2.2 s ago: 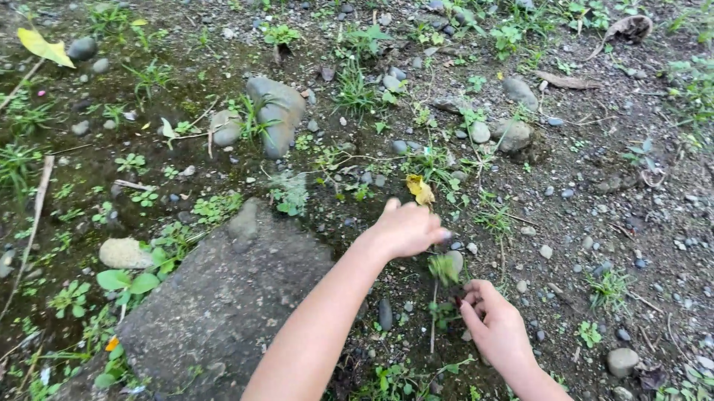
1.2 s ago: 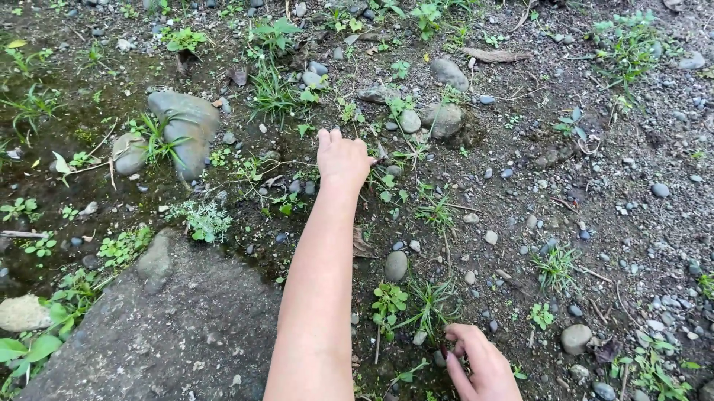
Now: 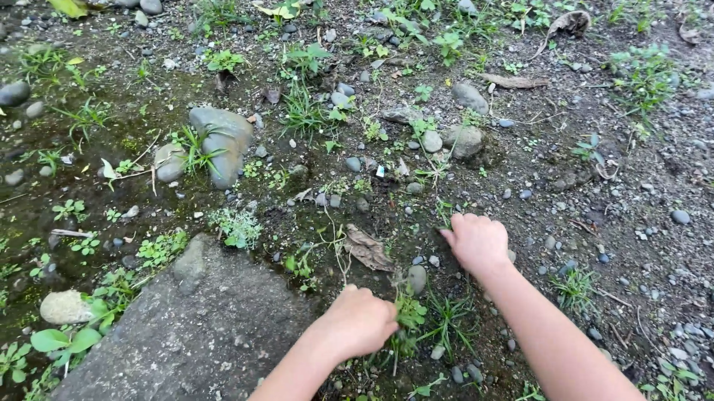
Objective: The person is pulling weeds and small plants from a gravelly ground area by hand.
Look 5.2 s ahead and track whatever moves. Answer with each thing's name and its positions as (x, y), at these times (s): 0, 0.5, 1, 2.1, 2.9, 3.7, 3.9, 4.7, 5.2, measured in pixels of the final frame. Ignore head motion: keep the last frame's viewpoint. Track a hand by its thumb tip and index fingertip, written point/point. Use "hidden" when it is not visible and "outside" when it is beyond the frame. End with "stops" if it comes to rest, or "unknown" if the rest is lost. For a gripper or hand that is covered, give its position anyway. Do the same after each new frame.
small round-leaved weed: (408, 314) (408, 314) (415, 310) hidden outside hidden hidden hidden hidden
thin dark grass tuft: (448, 320) (448, 320) (443, 316) (438, 310) outside hidden hidden hidden hidden
small spiky grass tuft: (573, 290) (573, 290) (573, 290) (573, 290) (573, 290) hidden hidden (545, 275) outside
left hand: (400, 329)/(383, 335) (383, 304)/(371, 313) (386, 307)/(406, 313) (378, 347)/(374, 362) outside (575, 315)/(563, 289) (555, 300)/(532, 277) (519, 294)/(522, 302) (711, 400)/outside
right hand: (442, 229)/(462, 234) (465, 295)/(475, 314) (463, 325)/(466, 338) (444, 319)/(453, 332) outside outside (698, 361)/(696, 333) (656, 368)/(643, 345) outside

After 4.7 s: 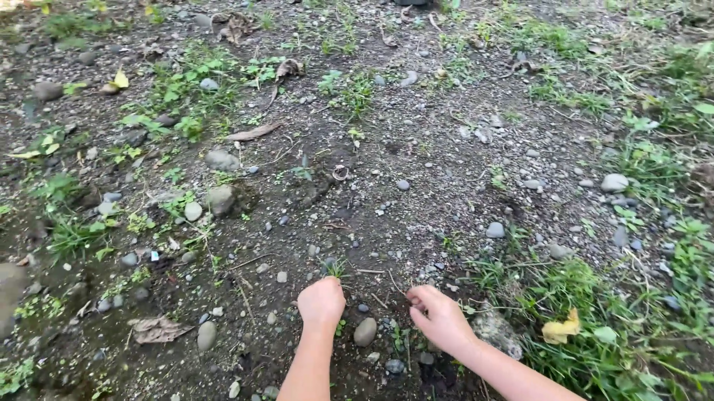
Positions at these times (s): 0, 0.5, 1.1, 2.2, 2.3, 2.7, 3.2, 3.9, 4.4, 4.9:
small spiky grass tuft: (335, 271) (438, 288) hidden hidden hidden hidden hidden hidden hidden hidden
tiny-leaved green weed clump: outside outside outside outside outside outside (0, 394) outside outside outside
left hand: (330, 294)/(335, 299) (439, 318)/(447, 333) (320, 325)/(309, 326) outside outside outside outside outside outside outside
right hand: (413, 309)/(406, 294) (538, 242)/(551, 235) (369, 287)/(366, 284) outside outside outside outside outside/(6, 378) outside/(18, 338) outside

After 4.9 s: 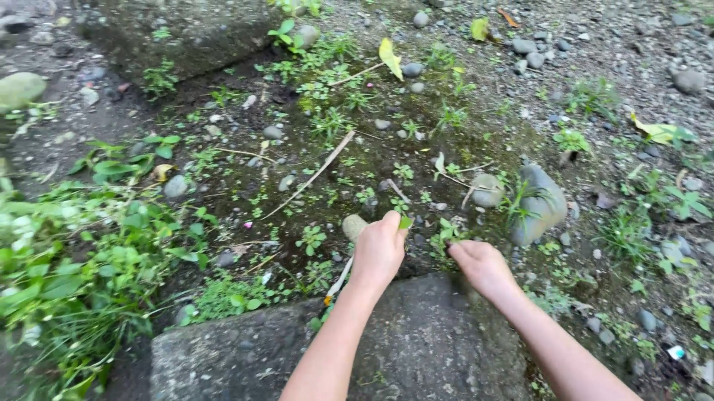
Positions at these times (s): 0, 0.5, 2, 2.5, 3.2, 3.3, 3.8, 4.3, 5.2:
left hand: (407, 231)/(398, 235) (178, 263)/(143, 273) (232, 305)/(235, 280) (217, 287)/(215, 279) (256, 291)/(230, 288) (251, 294)/(249, 293) (221, 305)/(191, 311) (195, 269)/(169, 254) (197, 297)/(208, 303)
right hand: (452, 247)/(449, 253) (238, 263)/(247, 237) (269, 289)/(284, 259) (270, 279)/(292, 252) stops

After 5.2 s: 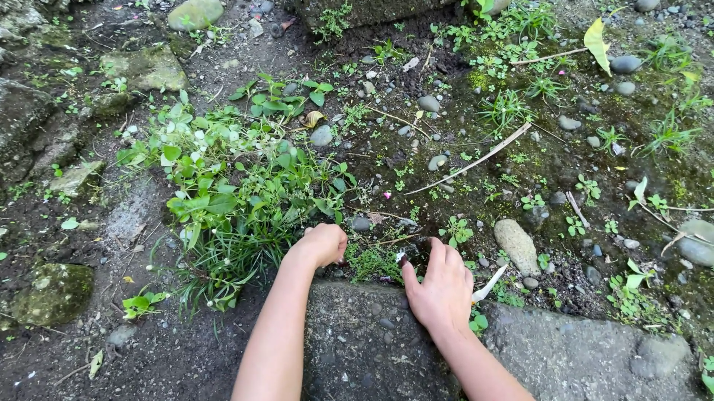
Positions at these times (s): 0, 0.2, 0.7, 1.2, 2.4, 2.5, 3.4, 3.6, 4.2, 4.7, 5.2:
long-bladed grass tuft: hidden hidden hidden outside outside outside (713, 241) (710, 249) (694, 258) outside outside
left hand: (326, 253)/(336, 262) (310, 220)/(309, 196) (368, 260)/(363, 267) (436, 215)/(421, 219) (676, 371)/(672, 376) (690, 376)/(684, 383) (699, 266)/(712, 245) (696, 266)/(698, 246) (693, 256)/(674, 261) outside outside
right hand: (408, 263)/(435, 239) (408, 262)/(435, 239) (408, 262)/(435, 239) (433, 270)/(450, 240) (700, 391)/outside (713, 396)/outside outside outside outside outside outside

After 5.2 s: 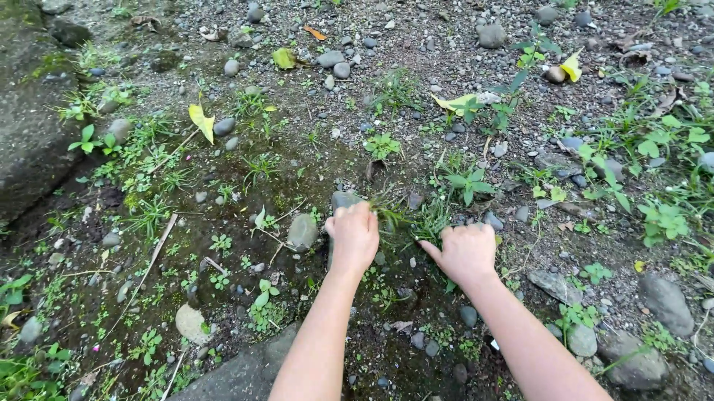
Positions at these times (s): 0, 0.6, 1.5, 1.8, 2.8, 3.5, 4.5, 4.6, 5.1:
long-bladed grass tuft: (387, 214) (373, 231) (252, 322) hidden hidden hidden hidden hidden hidden
bushy dark grass clump: (435, 223) (456, 245) (267, 308) hidden hidden hidden hidden hidden hidden
left hand: (373, 217)/(376, 223) (352, 237)/(355, 234) (252, 335)/(241, 340) outside (432, 249)/(442, 252) (477, 199)/(438, 189) (412, 123)/(419, 131) (402, 109)/(412, 110) (388, 116)/(392, 126)
right hand: (422, 245)/(451, 243) (447, 261)/(461, 287) (283, 358)/(281, 345) outside/(26, 388) (491, 258)/(495, 230) (516, 244)/(515, 214) (476, 196)/(471, 173) (475, 193)/(470, 168) (487, 185)/(480, 160)

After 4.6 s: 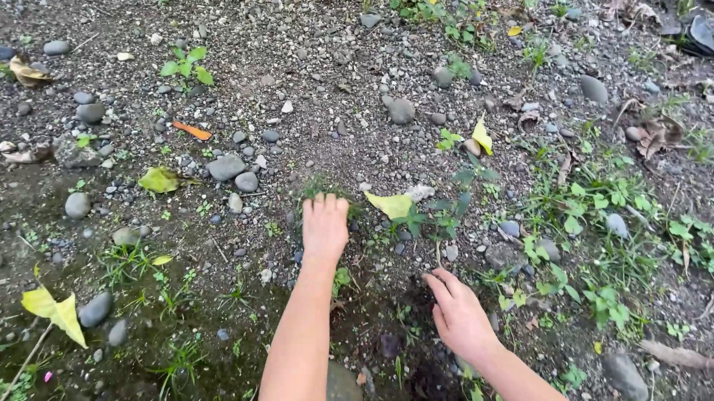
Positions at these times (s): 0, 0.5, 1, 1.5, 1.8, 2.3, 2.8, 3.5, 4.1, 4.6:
fine-leaved weed tuft: (324, 192) (331, 200) (363, 257) (376, 258) (374, 256) (377, 251) (404, 243) (469, 290) (460, 287) (466, 283)
tall dark-leaved weed: (448, 212) (448, 212) (448, 212) (428, 254) (429, 256) (474, 277) (523, 300) (539, 265) (625, 338) (520, 270)
left hand: (332, 217)/(341, 211) (316, 221)/(323, 231) (358, 270)/(358, 279) (361, 272)/(363, 278) (355, 269)/(360, 272) (359, 272)/(361, 276) (378, 237)/(380, 238) (451, 289)/(449, 295) (440, 284)/(436, 294) (449, 282)/(449, 287)
right hand: (439, 305)/(426, 276) (448, 292)/(433, 265) (437, 279)/(403, 260) (451, 273)/(437, 265) (437, 282)/(427, 281) (443, 334)/(438, 353) (521, 327)/(519, 313) (526, 281)/(523, 285) (612, 392)/(617, 376) (491, 292)/(505, 273)

